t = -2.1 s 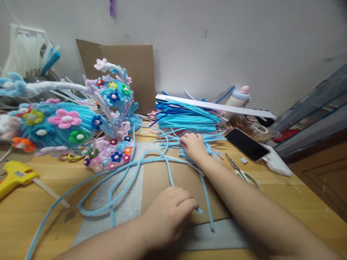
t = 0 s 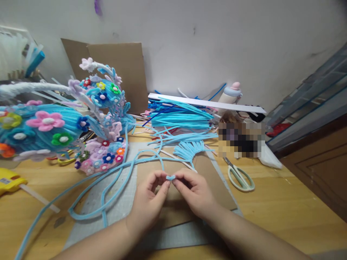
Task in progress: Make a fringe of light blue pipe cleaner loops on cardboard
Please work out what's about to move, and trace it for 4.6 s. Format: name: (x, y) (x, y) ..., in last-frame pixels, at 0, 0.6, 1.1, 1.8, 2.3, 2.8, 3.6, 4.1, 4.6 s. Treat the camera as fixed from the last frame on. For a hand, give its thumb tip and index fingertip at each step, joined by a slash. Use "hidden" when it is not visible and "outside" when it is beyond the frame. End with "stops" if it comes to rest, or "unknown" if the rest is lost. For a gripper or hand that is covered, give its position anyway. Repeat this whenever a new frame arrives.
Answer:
long light blue pipe cleaner strand: (162, 165) (162, 165) (160, 165) (159, 164) (158, 166) (158, 165) (155, 166) (155, 169) (155, 172)
single light blue pipe cleaner: (173, 178) (174, 179) (177, 181) (175, 182) (175, 185) (175, 185) (177, 186) (212, 233) hidden
left hand: (170, 182)/(169, 178) (169, 182)/(169, 182) (169, 191)/(178, 190) (168, 192)/(180, 182) (169, 194)/(179, 187) (172, 192)/(180, 184) (171, 189)/(176, 188) (174, 197)/(175, 200) (172, 203)/(172, 209)
right hand: (173, 181)/(169, 181) (173, 181)/(171, 185) (175, 179)/(177, 189) (174, 184)/(179, 191) (174, 187)/(180, 192) (175, 185)/(181, 192) (176, 185)/(181, 190) (181, 196)/(181, 198) (180, 212)/(185, 219)

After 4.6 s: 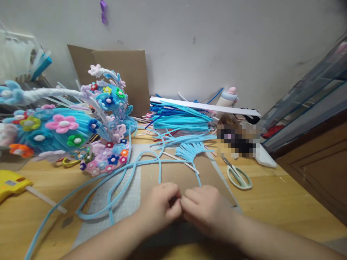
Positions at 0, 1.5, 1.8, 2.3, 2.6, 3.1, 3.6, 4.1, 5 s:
single light blue pipe cleaner: hidden (216, 233) (216, 233) (216, 239) (230, 197) (223, 186) (220, 243) (220, 241) (230, 195)
left hand: (177, 201)/(177, 206) (179, 198)/(181, 200) (180, 197)/(182, 199) (183, 204)/(179, 207) (177, 198)/(176, 202) (180, 203)/(179, 206) (180, 205)/(179, 208) (185, 201)/(182, 204) (187, 203)/(182, 208)
right hand: (185, 208)/(190, 215) (186, 197)/(191, 202) (185, 197)/(190, 201) (187, 204)/(192, 210) (187, 200)/(192, 210) (188, 212)/(197, 219) (187, 207)/(195, 212) (188, 200)/(190, 207) (191, 204)/(196, 216)

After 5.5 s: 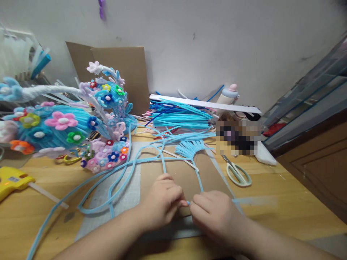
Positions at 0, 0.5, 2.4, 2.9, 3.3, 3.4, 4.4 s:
light blue pipe cleaner loop fringe: (190, 148) (190, 148) (190, 148) (187, 150) (185, 149) (186, 149) (300, 22)
long light blue pipe cleaner strand: (164, 166) (163, 165) (163, 162) (163, 198) outside outside (173, 167)
single light blue pipe cleaner: (241, 201) (190, 199) (206, 206) (209, 252) hidden hidden hidden
left hand: (187, 201)/(182, 205) (186, 200)/(181, 202) (187, 198)/(187, 199) unknown
right hand: (193, 213)/(198, 221) (188, 199)/(195, 205) (196, 191)/(194, 202) (201, 155)/(190, 148) (196, 154)/(188, 153) (196, 154)/(188, 153) outside

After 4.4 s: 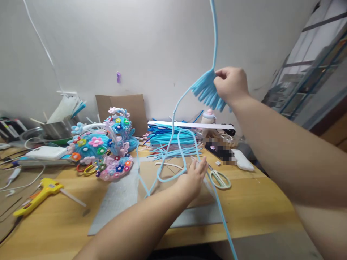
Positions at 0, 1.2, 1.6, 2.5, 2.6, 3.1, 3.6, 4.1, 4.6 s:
light blue pipe cleaner loop fringe: (210, 90) (169, 141) (169, 137) (162, 170) (161, 170) (150, 167) (153, 177) (148, 170) (150, 163)
long light blue pipe cleaner strand: (162, 170) (169, 199) (173, 203) (171, 199) (171, 197) (167, 193) (169, 205) (169, 184) (171, 178)
small brown cardboard card: hidden hidden hidden hidden hidden hidden hidden (173, 163) (179, 156)
left hand: (202, 179)/(210, 166) (174, 157)/(178, 142) (163, 139)/(146, 121) (165, 168)/(163, 170) (163, 168)/(161, 171) (152, 165)/(151, 169) (158, 174)/(155, 176) (153, 160)/(155, 159) (153, 156)/(154, 158)
right hand: (216, 79)/(212, 78) (170, 147)/(171, 138) (185, 131)/(178, 125) (165, 168)/(166, 165) (173, 159)/(173, 162) (170, 165)/(174, 159) (170, 167)/(174, 156) (178, 157)/(175, 159) (183, 151)/(183, 158)

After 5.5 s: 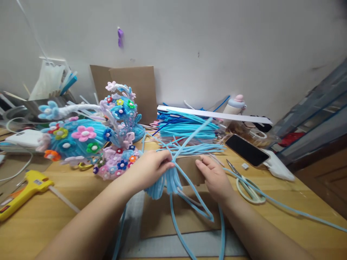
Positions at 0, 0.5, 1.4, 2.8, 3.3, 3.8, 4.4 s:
light blue pipe cleaner loop fringe: (164, 182) (162, 180) (163, 181) (170, 185) (170, 187) (172, 183) (163, 173)
long light blue pipe cleaner strand: (198, 197) (194, 205) (191, 210) (190, 212) (190, 213) (192, 207) (191, 189)
small brown cardboard card: (190, 170) (192, 173) (193, 176) (194, 180) (195, 181) (192, 177) (182, 164)
left hand: (173, 164)/(170, 166) (176, 170)/(171, 167) (177, 168)/(174, 173) (180, 170)/(176, 175) (181, 171)/(176, 176) (183, 167)/(177, 173) (171, 154)/(166, 162)
right hand: (196, 161)/(191, 163) (203, 163)/(199, 169) (203, 165)/(199, 172) (207, 160)/(205, 157) (204, 161)/(202, 163) (205, 159)/(202, 162) (188, 169)/(183, 165)

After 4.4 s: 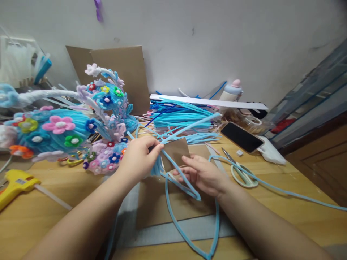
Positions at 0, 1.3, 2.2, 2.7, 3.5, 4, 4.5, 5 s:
light blue pipe cleaner loop fringe: (155, 165) (157, 171) (152, 164) (149, 170) (135, 245) (137, 215) (155, 195) (161, 187)
long light blue pipe cleaner strand: (185, 179) (192, 184) (179, 167) (177, 168) (171, 225) (165, 193) (185, 231) (188, 227)
small brown cardboard card: (176, 155) (182, 154) (173, 141) (174, 144) (193, 232) (177, 192) (184, 155) hidden
left hand: (164, 145)/(159, 154) (164, 156)/(163, 158) (159, 144)/(153, 150) (157, 146)/(151, 152) (176, 213)/(167, 218) (165, 179)/(157, 187) (175, 165)/(162, 173) (181, 160)/(168, 168)
right hand: (182, 159)/(176, 156) (189, 157)/(183, 154) (179, 166)/(177, 173) (178, 169)/(175, 175) (183, 199)/(185, 200) (175, 177)/(174, 181) (177, 167)/(169, 163) (180, 165)/(171, 160)

